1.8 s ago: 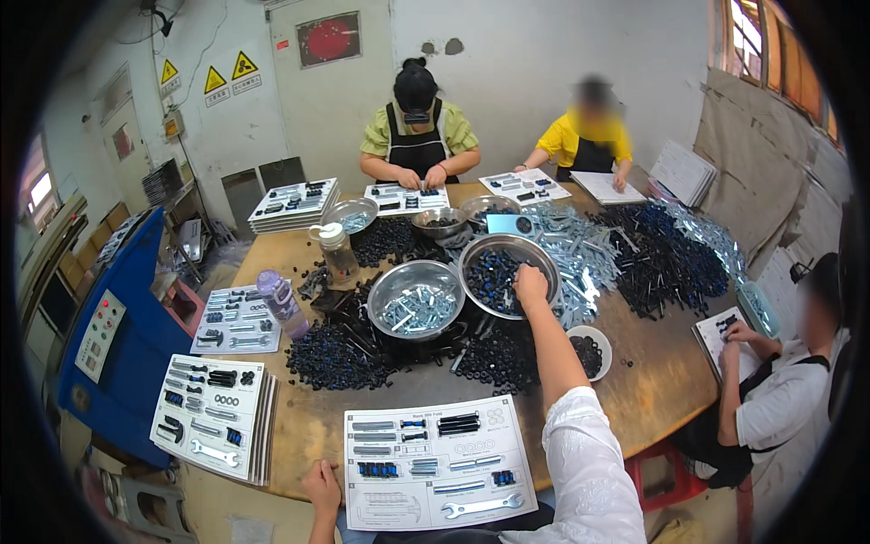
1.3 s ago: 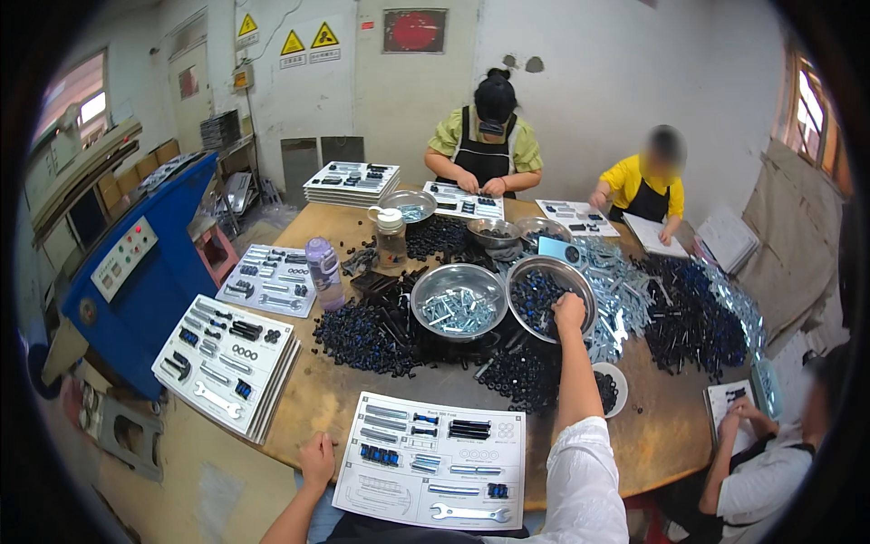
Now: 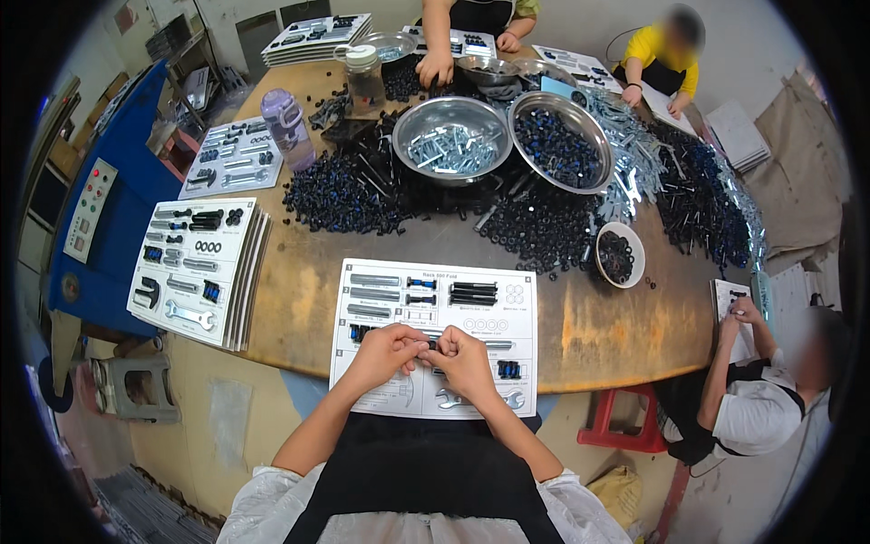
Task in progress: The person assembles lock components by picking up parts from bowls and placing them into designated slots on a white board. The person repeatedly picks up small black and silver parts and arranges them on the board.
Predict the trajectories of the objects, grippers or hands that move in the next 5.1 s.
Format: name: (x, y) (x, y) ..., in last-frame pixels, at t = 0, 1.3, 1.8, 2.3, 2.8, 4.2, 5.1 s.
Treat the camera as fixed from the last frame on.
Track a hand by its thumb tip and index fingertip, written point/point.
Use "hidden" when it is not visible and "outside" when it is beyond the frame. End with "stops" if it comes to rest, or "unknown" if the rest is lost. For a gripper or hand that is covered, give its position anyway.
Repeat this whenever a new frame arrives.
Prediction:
short black bolt with nut: (432, 345) (424, 312) stops
small black and blue screw: hidden hidden (381, 229) (358, 348) (360, 365) stops
small black and blue screw: hidden hidden (397, 231) (391, 362) (365, 371) stops
left hand: (422, 345)/(425, 341) (415, 316)/(411, 309) (386, 234)/(374, 231) (348, 345)/(354, 337) (359, 368)/(364, 365) (345, 290)/(347, 291) (345, 241)/(342, 240)
right hand: (425, 351)/(445, 352) (431, 316)/(432, 308) (400, 231)/(407, 228) (398, 364)/(401, 359) (372, 377)/(376, 374) (392, 298)/(393, 294) (378, 237)/(372, 234)

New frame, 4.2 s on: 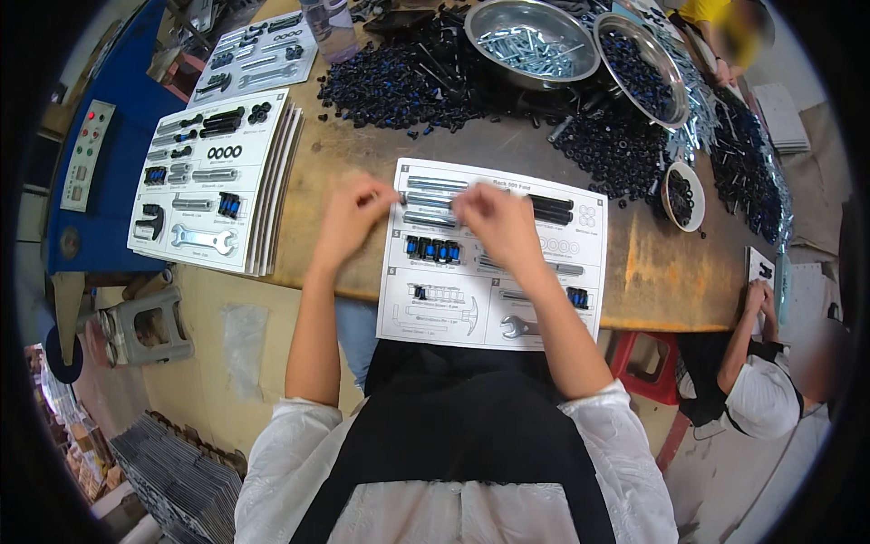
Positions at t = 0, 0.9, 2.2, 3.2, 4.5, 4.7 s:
small black and blue screw: hidden (390, 134) (437, 267) (431, 295) stops
small black and blue screw: hidden (420, 127) (464, 293) (439, 296) stops
small black and blue screw: hidden hidden hidden (395, 127) (453, 286) (448, 294)
small black and blue screw: hidden hidden hidden (451, 132) (476, 271) (458, 298)
left hand: (395, 200)/(396, 201) (391, 143)/(386, 142) (426, 266)/(440, 239) (389, 134)/(390, 132) (448, 281)/(448, 276) (444, 290)/(444, 288)
right hand: (455, 209)/(455, 204) (432, 139)/(425, 136) (468, 292)/(470, 289) (459, 140)/(456, 134) (477, 267)/(484, 263) (466, 303)/(467, 297)

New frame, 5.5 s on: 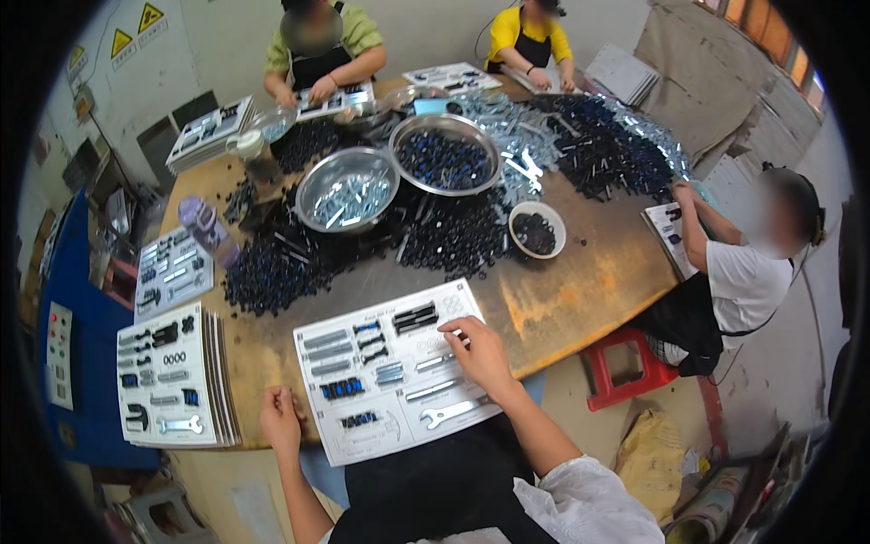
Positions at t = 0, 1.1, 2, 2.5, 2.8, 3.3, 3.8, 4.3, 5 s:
long black bolt with curved washer: hidden (434, 235) (394, 380) (382, 427) (379, 429) (373, 431) stops
small silver pin: hidden hidden hidden hidden hidden hidden hidden (366, 198) (324, 383)
left hand: (287, 388)/(292, 391) (307, 385)/(313, 383) (307, 371)/(325, 369) (377, 438)/(374, 427) (368, 438)/(363, 426) (348, 439)/(344, 431) (288, 406)/(296, 404) (297, 403)/(305, 402) (305, 394)/(304, 383)
right hand: (447, 335)/(445, 329) (431, 239)/(444, 239) (390, 366)/(379, 365) (409, 419)/(400, 406) (400, 431)/(391, 411) (397, 431)/(392, 420) (400, 284)/(387, 271) (376, 205)/(367, 202) (336, 383)/(336, 372)

